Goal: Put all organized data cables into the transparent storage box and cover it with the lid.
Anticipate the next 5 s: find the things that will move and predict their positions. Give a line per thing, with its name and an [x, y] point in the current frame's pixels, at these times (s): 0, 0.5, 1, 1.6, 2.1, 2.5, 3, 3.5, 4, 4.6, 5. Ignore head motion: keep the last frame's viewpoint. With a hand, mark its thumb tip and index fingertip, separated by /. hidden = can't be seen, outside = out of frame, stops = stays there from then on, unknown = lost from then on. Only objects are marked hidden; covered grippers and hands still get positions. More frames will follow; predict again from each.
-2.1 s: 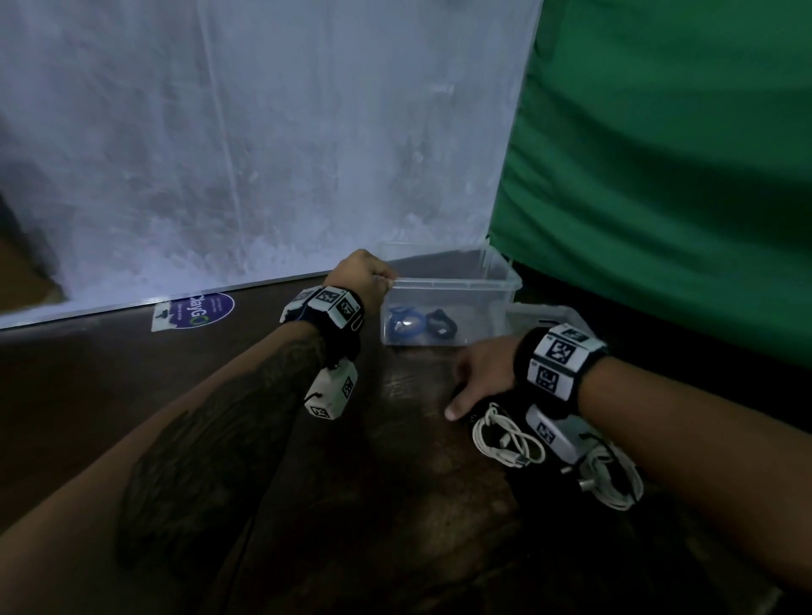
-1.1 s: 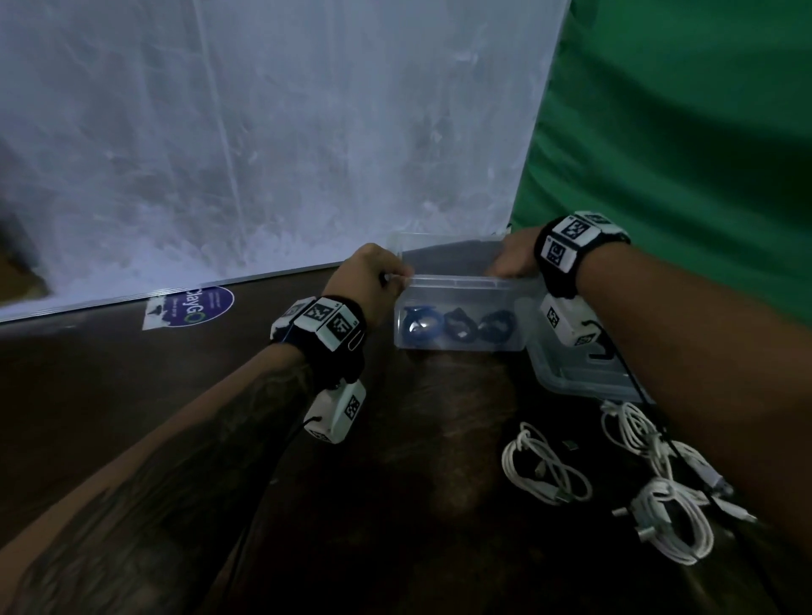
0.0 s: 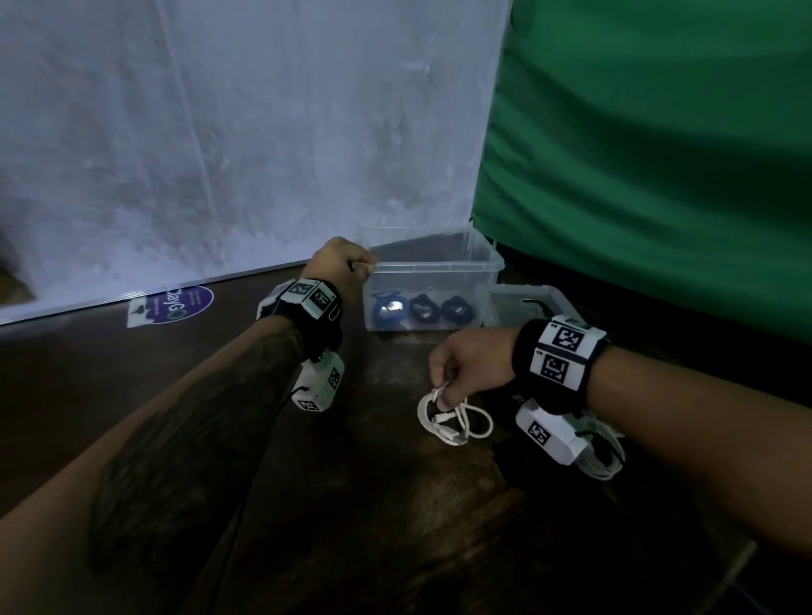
coiled white cable: [453, 417] [416, 235] [391, 292] stops
coiled black cable: [515, 387] [515, 387] [515, 387] [498, 388] [440, 242] [432, 293] [432, 293] [432, 293] [432, 293] hidden hidden
coiled black cable: [523, 463] [523, 463] [523, 463] [523, 463] [523, 463] [523, 463] [523, 463] [464, 362] [441, 243] [440, 290] [440, 290]
right hand: [437, 407]/[440, 391] [419, 229]/[437, 234] [415, 239]/[427, 246] [490, 416]/[480, 387] [422, 247]/[443, 223] [417, 256]/[443, 247] [485, 443]/[483, 416] [477, 387]/[468, 359] [445, 252]/[448, 230] [491, 271]/[502, 269] [545, 402]/[559, 381]

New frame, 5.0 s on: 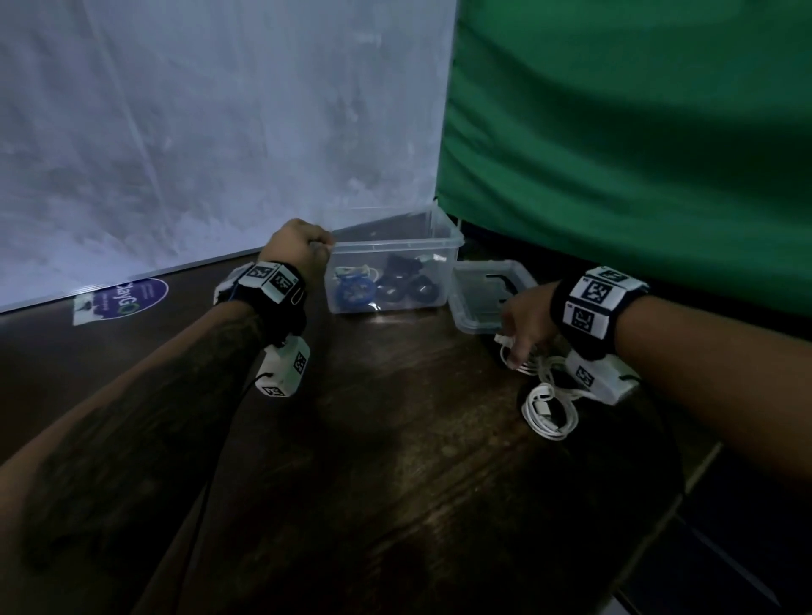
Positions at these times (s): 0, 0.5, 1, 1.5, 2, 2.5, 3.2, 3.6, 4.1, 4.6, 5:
coiled white cable: [520, 356] [432, 256] [425, 273] stops
coiled white cable: [556, 369] [556, 369] [556, 369] [556, 369] [513, 364] [369, 207] [395, 278] stops
coiled white cable: [549, 411] [549, 411] [549, 411] [549, 411] [549, 411] [549, 411] [549, 411] [532, 398] [363, 200] [365, 267] [365, 267]
left hand: [322, 243]/[333, 246] [320, 241]/[332, 244] [323, 242]/[334, 247] [318, 242]/[331, 245] [319, 240]/[334, 245] [324, 240]/[338, 246] [320, 239]/[334, 242] [319, 240]/[333, 242] [325, 244]/[338, 246] [326, 241]/[339, 244] [443, 290]/[441, 301]
right hand: [507, 369]/[520, 349] [423, 253]/[430, 235] [406, 244]/[416, 233] [443, 333]/[462, 319] [488, 386]/[495, 363] [361, 221]/[366, 199] [455, 340]/[476, 325] [531, 422]/[514, 382] [353, 216]/[371, 195] [381, 205]/[398, 220] [512, 300]/[517, 302]

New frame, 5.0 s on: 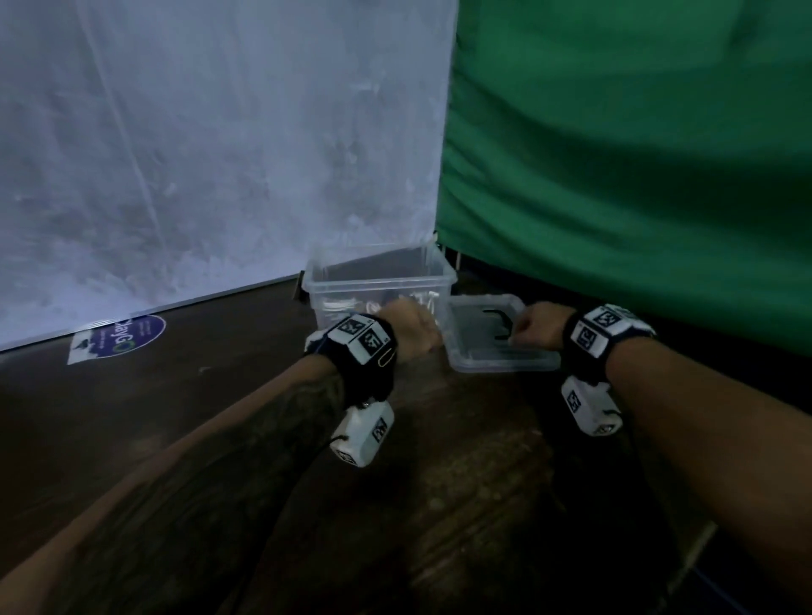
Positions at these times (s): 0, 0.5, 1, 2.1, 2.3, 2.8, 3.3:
transparent lid with black handle: [495, 334] [499, 370] [504, 388] [386, 276] [390, 280] [399, 282] [401, 283]
left hand: [434, 332]/[431, 342] [445, 375]/[433, 363] [433, 351]/[434, 344] [324, 269]/[311, 291] [331, 274]/[325, 303] [362, 279]/[329, 284] [352, 276]/[310, 280]
right hand: [507, 340]/[513, 341] [533, 344]/[538, 336] [546, 340]/[556, 356] [444, 270]/[447, 274] [446, 279]/[449, 293] [441, 271]/[460, 276] [463, 276]/[475, 281]

